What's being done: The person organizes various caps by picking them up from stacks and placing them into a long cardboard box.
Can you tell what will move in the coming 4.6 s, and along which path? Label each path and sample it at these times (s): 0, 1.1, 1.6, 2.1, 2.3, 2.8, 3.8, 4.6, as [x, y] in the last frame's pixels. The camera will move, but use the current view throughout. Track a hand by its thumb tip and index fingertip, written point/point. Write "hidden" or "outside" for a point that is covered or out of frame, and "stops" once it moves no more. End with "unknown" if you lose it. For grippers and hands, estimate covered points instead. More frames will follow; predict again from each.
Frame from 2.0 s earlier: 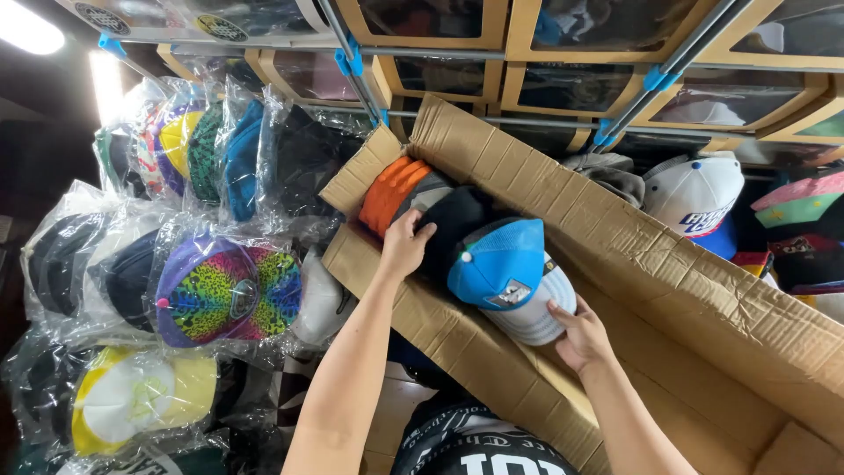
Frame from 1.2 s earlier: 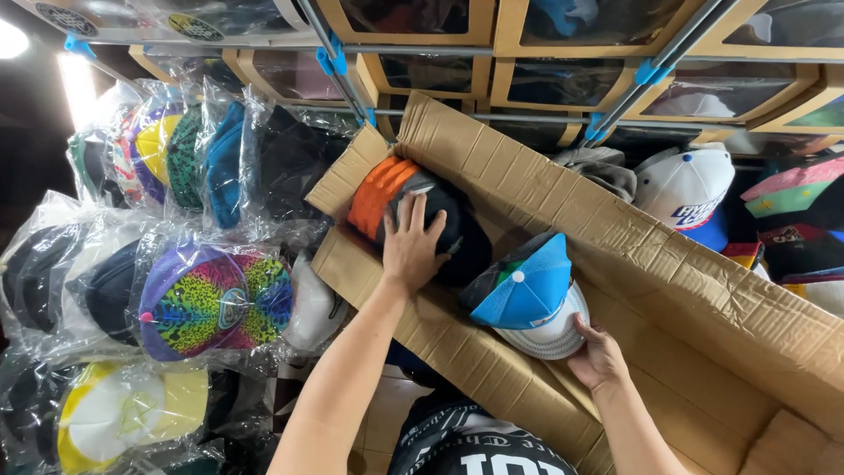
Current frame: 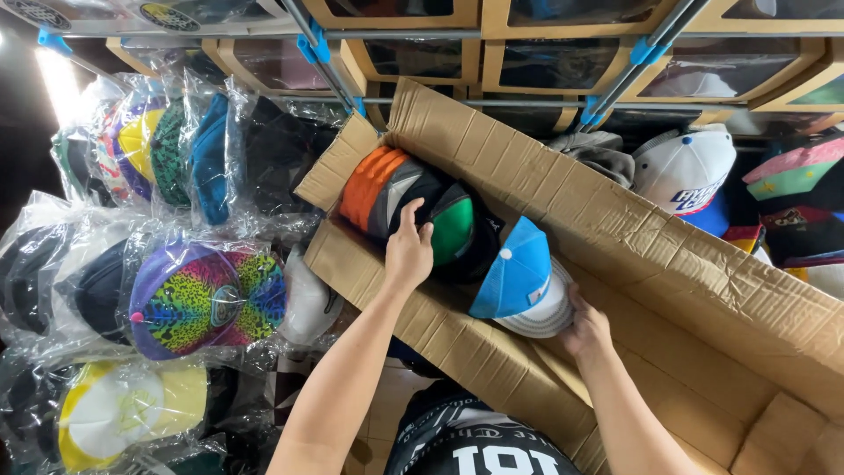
bright blue cap with gray brim: [522, 280] [496, 259] [461, 238] [471, 239] [475, 241] [471, 235] stops
green and dark gray cap: [455, 232] [452, 223] [439, 218] stops
black Xavier cap with blue brim: hidden hidden hidden outside outside outside outside [675, 183]
left hand: [428, 226]/[422, 203] [444, 238]/[453, 191] [430, 255]/[464, 218] [434, 279]/[468, 216] [443, 271]/[471, 213] [547, 404]/[562, 341] [546, 402]/[552, 367] [552, 404]/[558, 374]
right hand: [568, 284]/[569, 289] [539, 266]/[546, 257] [464, 281]/[493, 217] [478, 297]/[504, 237] [489, 297]/[505, 246] outside outside [743, 172]/[723, 147]

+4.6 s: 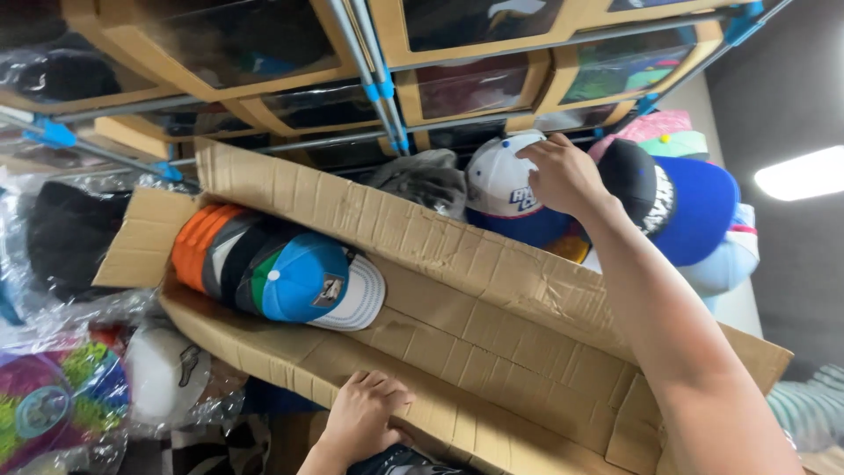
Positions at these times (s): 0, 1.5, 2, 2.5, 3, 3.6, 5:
white cap with blue brim: [516, 187] [347, 278] [295, 285] [447, 288] [399, 297] [380, 290] [381, 293]
green leaf trucker cap: hidden hidden hidden [224, 296] [142, 319] [202, 346] [185, 337]
left hand: [405, 439]/[409, 405] [309, 345]/[309, 319] [240, 372]/[240, 355] [233, 355]/[231, 335] [172, 368]/[147, 362] [180, 399]/[178, 363] [167, 392]/[161, 357]
right hand: [539, 175]/[520, 153] [310, 338]/[330, 291] [366, 328]/[368, 322] [449, 339]/[448, 328] [440, 325]/[445, 316] [375, 322]/[417, 303] [399, 323]/[414, 316]

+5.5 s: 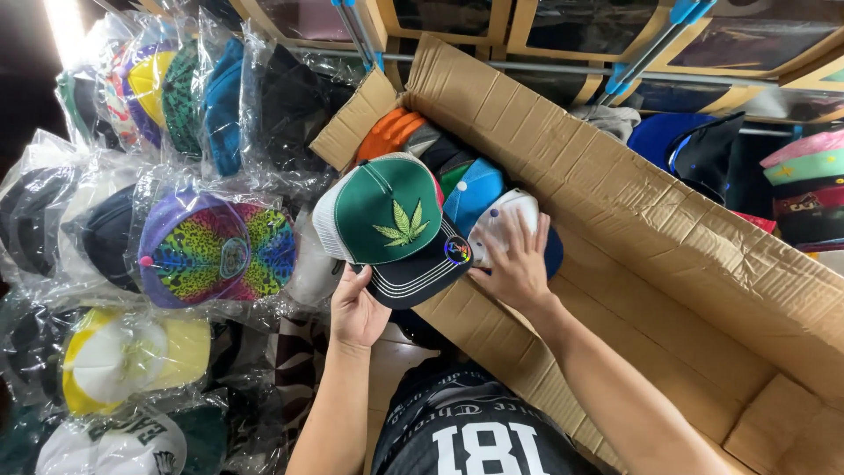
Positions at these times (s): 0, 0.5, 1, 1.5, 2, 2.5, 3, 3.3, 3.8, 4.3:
white cap with blue brim: [514, 232] [526, 235] [520, 234] [522, 233] [493, 229] [497, 213] [590, 336] stops
green leaf trucker cap: [390, 227] [378, 230] [388, 230] [388, 232] [380, 227] [421, 219] [466, 216] [491, 216] [522, 218] [575, 241]
left hand: [369, 267]/[364, 232] [357, 275]/[353, 243] [368, 271]/[363, 240] [368, 273]/[363, 242] [364, 273]/[358, 241] [397, 260]/[394, 226] [429, 243]/[430, 206] [434, 235]/[465, 214] [476, 245]/[510, 231] [524, 277]/[554, 262]
right hand: [468, 266]/[493, 233] [475, 259]/[480, 257] [459, 238]/[464, 244] [472, 243]/[475, 244] [498, 259]/[542, 213] [494, 258]/[528, 203] [552, 228]/[540, 232] [520, 245]/[526, 243] [521, 266]/[576, 231] [587, 282]/[640, 252]

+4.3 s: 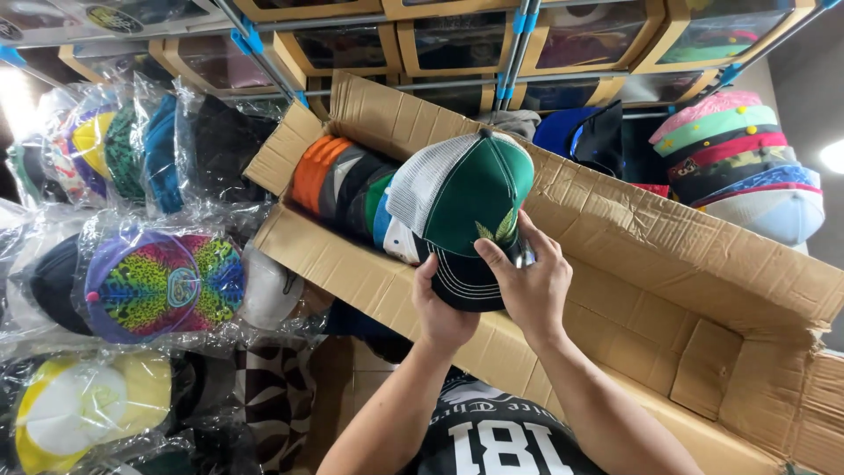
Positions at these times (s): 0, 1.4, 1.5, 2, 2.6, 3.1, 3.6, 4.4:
green leaf trucker cap: [464, 214] [441, 208] [443, 205] [479, 228] [490, 253] [469, 236] [453, 221] [443, 219]
left hand: [431, 254]/[456, 237] [412, 244]/[424, 219] [420, 244]/[428, 221] [421, 250]/[423, 228] [446, 289]/[450, 261] [428, 259]/[445, 216] [422, 247]/[454, 207] [411, 226]/[453, 210]
right hand: [474, 244]/[517, 213] [493, 258]/[490, 256] [491, 261]/[491, 263] [532, 260]/[532, 270] [528, 273]/[532, 269] [481, 265]/[505, 237] [443, 270]/[475, 227] [446, 278]/[476, 217]

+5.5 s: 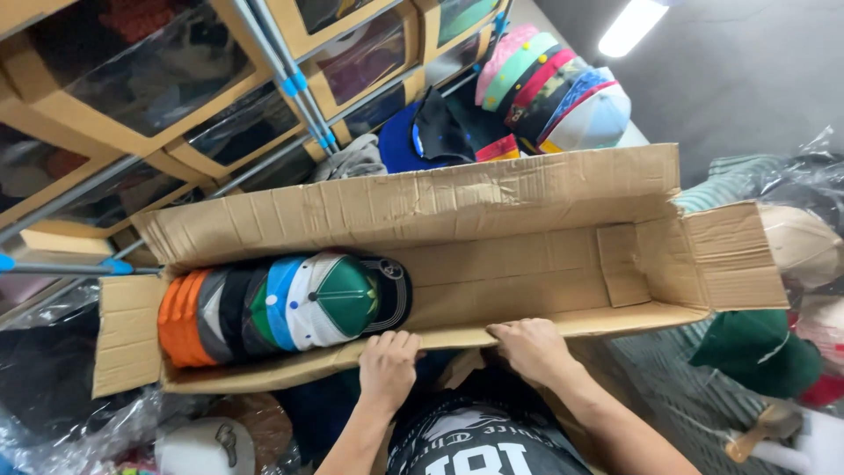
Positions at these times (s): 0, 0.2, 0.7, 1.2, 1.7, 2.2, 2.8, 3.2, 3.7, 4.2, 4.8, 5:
pale blue and gray cap: [589, 120] [589, 120] [583, 132] [609, 122] [578, 166] [385, 300] [458, 265] [402, 303] [358, 323] [323, 342] stops
maroon Montana cap: hidden hidden [580, 108] [604, 100] [549, 123] [311, 278] [270, 376] [232, 405] [237, 421] [292, 352] [423, 289] [409, 294]
left hand: [408, 349]/[412, 354] [410, 362]/[416, 356] [395, 373]/[409, 350] [402, 375]/[411, 347] [512, 276]/[460, 222] [367, 333]/[353, 307] [223, 449]/[261, 395] outside/[225, 424] outside/[227, 439] [291, 403]/[297, 375] [386, 354]/[352, 324] [391, 349]/[362, 320]
right hand: [507, 344]/[491, 330] [506, 349]/[503, 314] [606, 132]/[599, 83] [642, 122]/[641, 106] [623, 162]/[605, 105] [456, 310]/[467, 287] [501, 270]/[493, 268] [459, 284]/[459, 280] [412, 310]/[425, 267] [401, 301]/[388, 291] [467, 292]/[461, 272] [449, 299]/[448, 283]

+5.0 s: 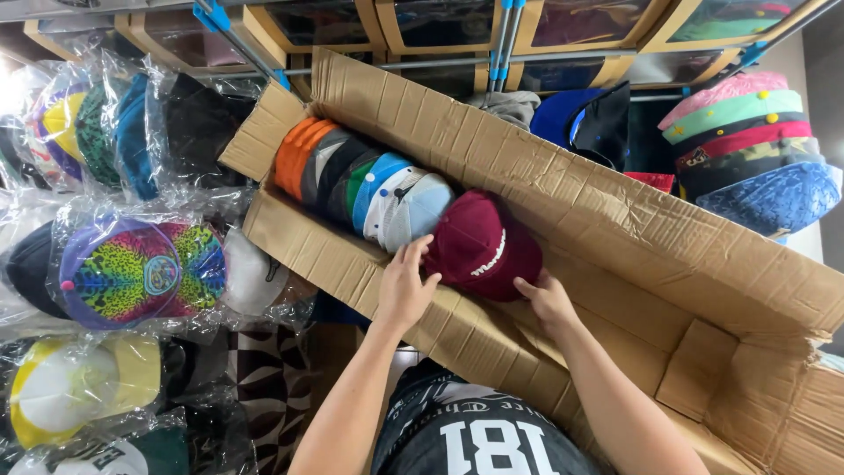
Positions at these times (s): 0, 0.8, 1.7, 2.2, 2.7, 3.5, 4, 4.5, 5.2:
maroon Montana cap: [483, 247] [459, 226] [451, 227] [448, 224] [431, 220] stops
mottled blue denim cap: [773, 199] [773, 199] [773, 199] [773, 199] [773, 199] [773, 199] [773, 199] [742, 214] [841, 222]
left hand: [438, 280]/[432, 239] [427, 255]/[449, 218] [367, 190]/[360, 190] [387, 200]/[371, 198] [383, 189]/[370, 174] [473, 307]/[482, 237] [475, 329]/[500, 319] [489, 339]/[500, 320] [619, 335]/[594, 242]
right hand: [511, 278]/[519, 265] [457, 280]/[474, 231] [455, 290]/[465, 245] [450, 289]/[461, 244] [440, 264]/[449, 220] [506, 366]/[509, 318] [667, 242]/[665, 251] [780, 230]/[799, 178] outside

